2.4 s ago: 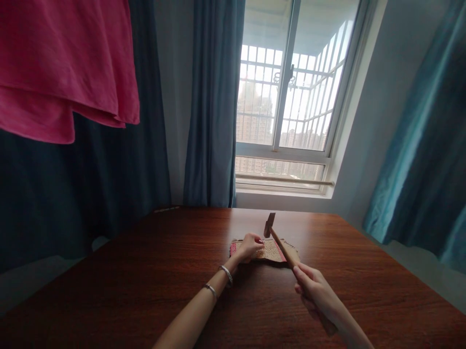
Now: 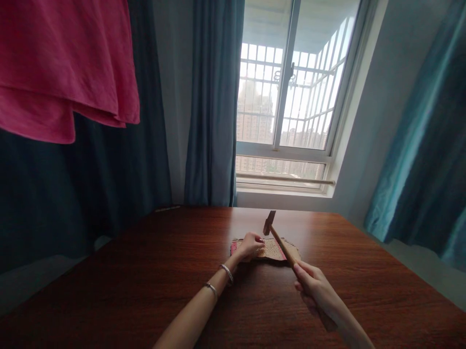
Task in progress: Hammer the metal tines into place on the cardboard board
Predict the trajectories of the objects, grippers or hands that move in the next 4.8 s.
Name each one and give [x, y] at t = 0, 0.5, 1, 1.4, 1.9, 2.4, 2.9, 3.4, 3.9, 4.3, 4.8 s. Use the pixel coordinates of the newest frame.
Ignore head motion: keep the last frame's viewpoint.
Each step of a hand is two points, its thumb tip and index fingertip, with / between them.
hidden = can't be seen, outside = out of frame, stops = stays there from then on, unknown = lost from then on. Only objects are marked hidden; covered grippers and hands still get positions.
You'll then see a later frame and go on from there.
left hand: [264, 246]/[263, 246] [264, 246]/[263, 246] [264, 246]/[263, 247] [264, 246]/[263, 248] [264, 246]/[262, 247] [264, 246]/[263, 247] [264, 246]/[263, 247] [255, 250]/[257, 238] [260, 246]/[259, 245] stops

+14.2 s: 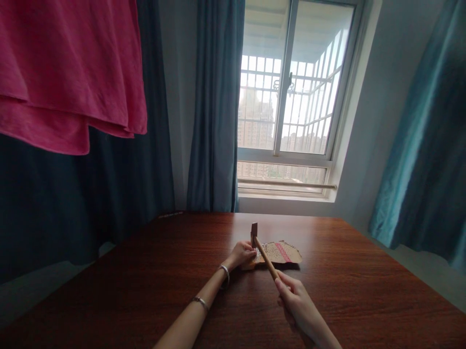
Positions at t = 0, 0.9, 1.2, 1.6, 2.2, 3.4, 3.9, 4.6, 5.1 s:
wooden-handled hammer: [270, 266] [273, 264] [275, 263] [280, 260] [283, 262] [283, 261] [283, 260] [281, 263] [280, 259]
left hand: [257, 251]/[255, 257] [256, 252]/[257, 256] [257, 252]/[257, 256] [255, 253]/[257, 255] [255, 253]/[256, 253] [263, 249]/[263, 249] stops
right hand: [275, 277]/[269, 272] [278, 275]/[272, 270] [280, 273]/[275, 268] [284, 271]/[280, 266] stops

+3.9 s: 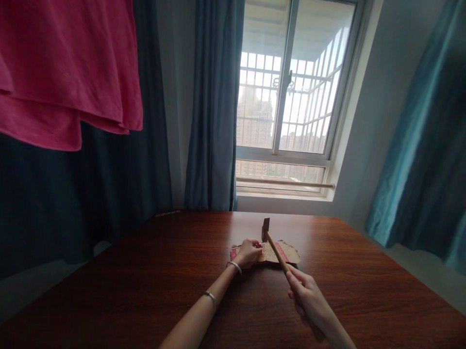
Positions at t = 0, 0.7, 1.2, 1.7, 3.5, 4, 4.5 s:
wooden-handled hammer: [281, 260] [279, 263] [279, 259] [277, 262] [224, 285] [197, 290] [176, 295]
right hand: [286, 272]/[281, 267] [285, 272]/[279, 266] [285, 271]/[280, 265] [283, 272]/[277, 267] [227, 321]/[227, 286] [250, 291]/[245, 280] [283, 272]/[283, 255]

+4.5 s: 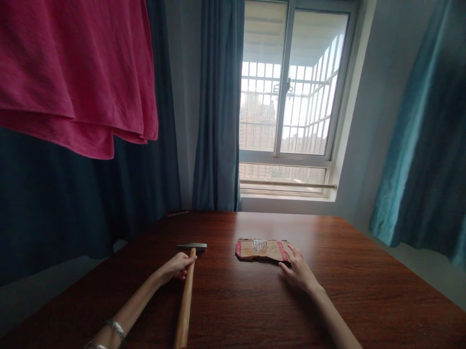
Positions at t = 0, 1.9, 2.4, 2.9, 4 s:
wooden-handled hammer: [189, 281] [182, 269] stops
right hand: [283, 263]/[282, 249] [272, 259]/[271, 246] [272, 252]/[271, 248] [272, 253]/[271, 247] [265, 258]/[266, 242]

